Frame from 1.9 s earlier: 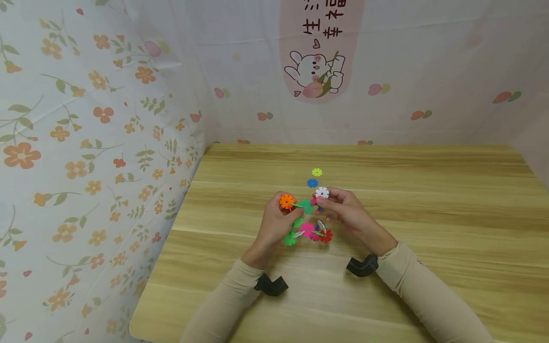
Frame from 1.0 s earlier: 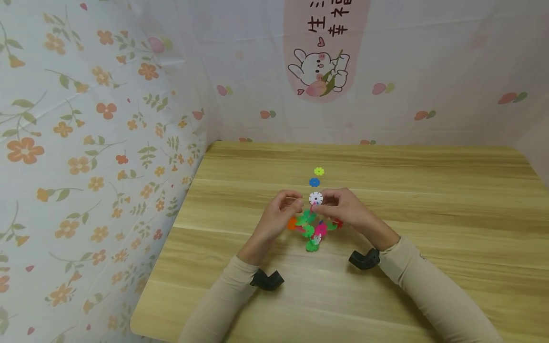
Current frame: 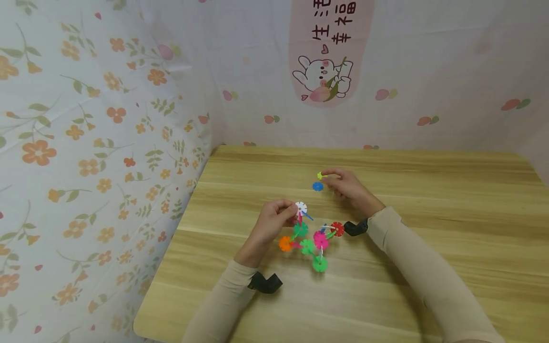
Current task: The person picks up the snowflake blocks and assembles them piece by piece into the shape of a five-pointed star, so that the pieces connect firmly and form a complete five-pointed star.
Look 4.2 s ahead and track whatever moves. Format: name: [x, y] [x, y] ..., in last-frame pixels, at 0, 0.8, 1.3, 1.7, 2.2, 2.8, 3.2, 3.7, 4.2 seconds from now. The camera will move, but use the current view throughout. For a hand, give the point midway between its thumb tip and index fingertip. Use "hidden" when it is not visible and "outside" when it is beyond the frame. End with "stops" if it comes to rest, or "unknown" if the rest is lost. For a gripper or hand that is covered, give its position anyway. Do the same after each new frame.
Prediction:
multicolored snowflake block assembly: [310, 238] [314, 230] [316, 229] [316, 231] [319, 230] stops
blue snowflake block: [317, 187] [318, 186] [325, 190] [325, 198] [325, 210] stops
right hand: [325, 177] [321, 186] [329, 196] [328, 200] [329, 212] [325, 212] stops

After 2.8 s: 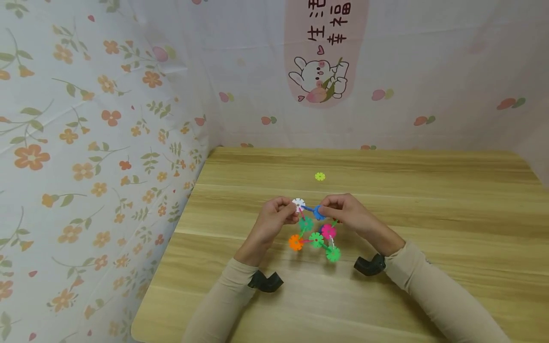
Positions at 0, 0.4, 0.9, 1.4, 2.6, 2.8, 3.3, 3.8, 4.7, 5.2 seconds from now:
multicolored snowflake block assembly: [315, 231] [315, 230] [315, 229] [316, 228] [318, 231] [315, 231] [287, 225] [274, 224] [278, 226] [295, 231]
blue snowflake block: [319, 212] [318, 211] [318, 210] [320, 210] [320, 211] [317, 211] [289, 209] [277, 209] [280, 210] [300, 216]
small pink, blue and white block cluster: hidden hidden hidden hidden hidden hidden [320, 236] [318, 237] [325, 218] [328, 197]
left hand: [299, 207] [298, 208] [299, 207] [300, 207] [302, 209] [299, 207] [273, 203] [270, 200] [280, 210] [299, 217]
right hand: [322, 213] [321, 212] [323, 211] [323, 210] [320, 206] [319, 203] [333, 202] [318, 228] [325, 223] [326, 198]

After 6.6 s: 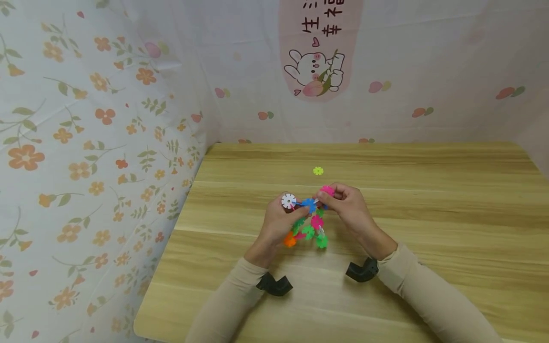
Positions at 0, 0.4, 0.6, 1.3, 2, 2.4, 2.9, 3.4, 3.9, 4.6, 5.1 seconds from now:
multicolored snowflake block assembly: [305, 224] [307, 223] [308, 219] [317, 234] [307, 224] [301, 221] [303, 221] [306, 223] [306, 224] [312, 232] [312, 232]
blue snowflake block: [309, 205] [310, 206] [306, 202] [305, 225] [292, 217] [285, 214] [289, 215] [291, 216] [291, 217] [295, 217] [296, 215]
yellow snowflake block: [318, 171] [318, 171] [318, 171] [318, 171] [318, 171] [317, 170] [317, 171] [319, 185] [318, 188] [316, 198] [315, 209]
small pink, blue and white block cluster: [326, 193] [325, 195] [320, 191] [310, 206] [294, 198] [287, 195] [290, 194] [292, 196] [292, 196] [296, 196] [298, 194]
left hand: [309, 208] [310, 207] [305, 205] [310, 210] [299, 202] [291, 200] [295, 199] [297, 201] [298, 201] [302, 199] [302, 197]
right hand: [322, 196] [322, 194] [327, 185] [315, 208] [323, 165] [319, 168] [320, 173] [323, 187] [321, 188] [319, 200] [320, 213]

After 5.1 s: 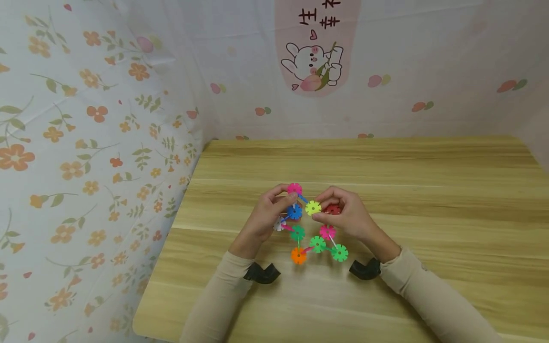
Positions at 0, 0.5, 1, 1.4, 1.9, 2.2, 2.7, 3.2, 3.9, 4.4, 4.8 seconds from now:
multicolored snowflake block assembly: [311, 230] [313, 229] [315, 227] [315, 228] [316, 225] [315, 225] [315, 224] [311, 214] stops
yellow snowflake block: [313, 208] [316, 205] [315, 202] [315, 204] [319, 198] [317, 198] [317, 199] [311, 196] [312, 202] stops
right hand: [319, 211] [321, 209] [319, 209] [319, 209] [323, 202] [322, 202] [323, 202] [325, 187] [330, 197] stops

